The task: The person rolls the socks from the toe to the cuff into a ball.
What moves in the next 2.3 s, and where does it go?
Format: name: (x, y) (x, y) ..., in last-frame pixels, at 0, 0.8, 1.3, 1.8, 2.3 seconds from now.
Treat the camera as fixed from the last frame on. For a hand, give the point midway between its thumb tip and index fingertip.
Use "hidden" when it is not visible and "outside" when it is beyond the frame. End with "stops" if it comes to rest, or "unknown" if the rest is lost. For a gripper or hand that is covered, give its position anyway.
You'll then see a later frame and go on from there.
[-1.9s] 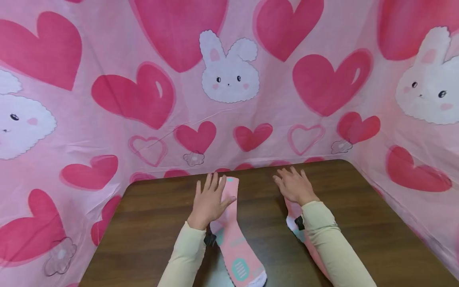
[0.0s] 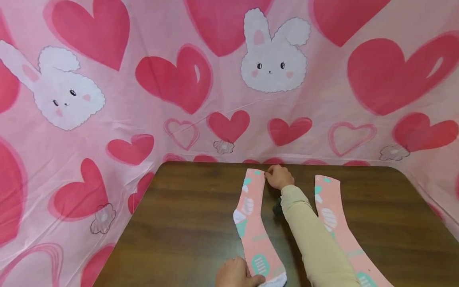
pink patterned sock: (252, 226) (252, 224) (255, 223) (267, 222) (289, 223)
left hand: (258, 285) (251, 271) (254, 271) (272, 273) (298, 276)
right hand: (267, 174) (264, 172) (265, 168) (273, 165) (290, 164)

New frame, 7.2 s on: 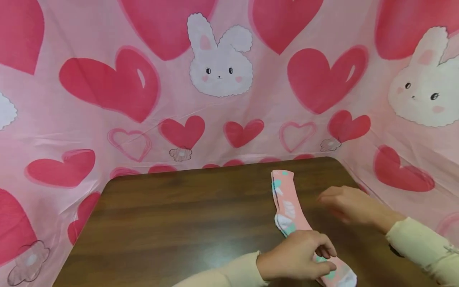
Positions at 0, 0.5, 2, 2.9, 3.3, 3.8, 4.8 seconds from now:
pink patterned sock: (298, 225) (298, 227) (296, 223) (296, 221) (297, 221) (295, 219) (293, 215)
pink patterned sock: (293, 226) (294, 229) (292, 226) (292, 224) (292, 224) (291, 222) (289, 217)
left hand: (335, 266) (340, 281) (331, 277) (327, 273) (326, 278) (328, 275) (313, 257)
right hand: (325, 208) (351, 274) (342, 272) (323, 257) (338, 270) (336, 272) (324, 250)

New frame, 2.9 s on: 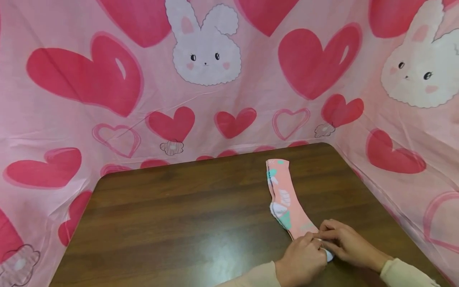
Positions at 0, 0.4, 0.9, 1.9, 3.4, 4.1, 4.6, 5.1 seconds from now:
pink patterned sock: (290, 210) (291, 210) (290, 208) (288, 205) (288, 200) (286, 198) (291, 202) (292, 199)
pink patterned sock: (286, 214) (287, 213) (285, 211) (284, 207) (283, 202) (282, 200) (287, 203) (289, 201)
left hand: (322, 260) (321, 264) (322, 262) (308, 245) (306, 246) (302, 235) (295, 237) (295, 224)
right hand: (317, 245) (332, 257) (330, 259) (318, 237) (314, 242) (310, 235) (307, 233) (300, 222)

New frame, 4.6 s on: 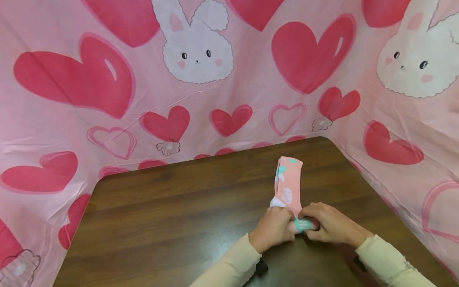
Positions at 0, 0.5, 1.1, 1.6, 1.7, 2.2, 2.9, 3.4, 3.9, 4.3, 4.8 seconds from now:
left hand: (293, 233) (293, 220) (291, 215) (288, 224) (290, 225) (287, 218) (286, 209) (286, 206) (290, 208) (288, 206) (286, 203)
right hand: (306, 228) (298, 217) (301, 212) (302, 224) (302, 224) (302, 218) (299, 206) (298, 204) (300, 207) (299, 204) (298, 210)

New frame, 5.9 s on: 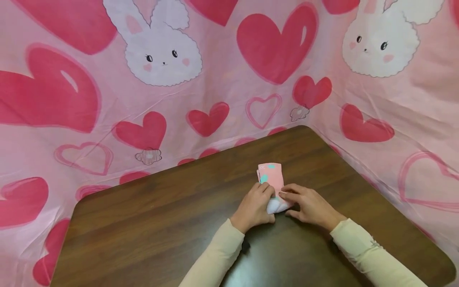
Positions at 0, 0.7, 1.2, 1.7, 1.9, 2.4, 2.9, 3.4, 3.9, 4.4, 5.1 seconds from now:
left hand: (273, 209) (273, 209) (271, 200) (272, 197) (271, 197) (269, 192) (274, 197) (274, 200) (269, 198) (270, 203) (271, 203)
right hand: (284, 207) (289, 207) (287, 200) (287, 195) (287, 194) (285, 190) (285, 195) (286, 205) (284, 200) (281, 202) (278, 201)

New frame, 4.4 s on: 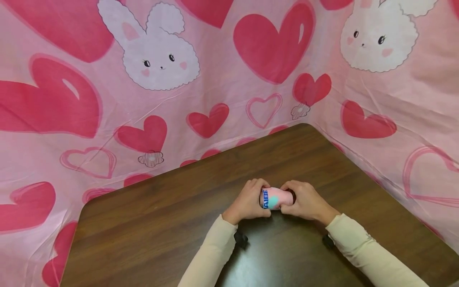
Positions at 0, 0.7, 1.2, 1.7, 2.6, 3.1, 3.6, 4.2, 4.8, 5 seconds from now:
pink patterned sock: (276, 199) (276, 199) (275, 199) (273, 194) (263, 202) (258, 196) (257, 199) (260, 189) stops
pink patterned sock: (276, 199) (276, 199) (275, 199) (273, 194) (269, 202) (266, 196) (265, 198) (266, 187) stops
left hand: (271, 202) (272, 202) (272, 203) (270, 199) (264, 202) (258, 197) (257, 198) (256, 192) (252, 190) (251, 192)
right hand: (282, 201) (278, 200) (278, 201) (279, 196) (263, 188) (268, 184) (263, 197) (264, 188) stops

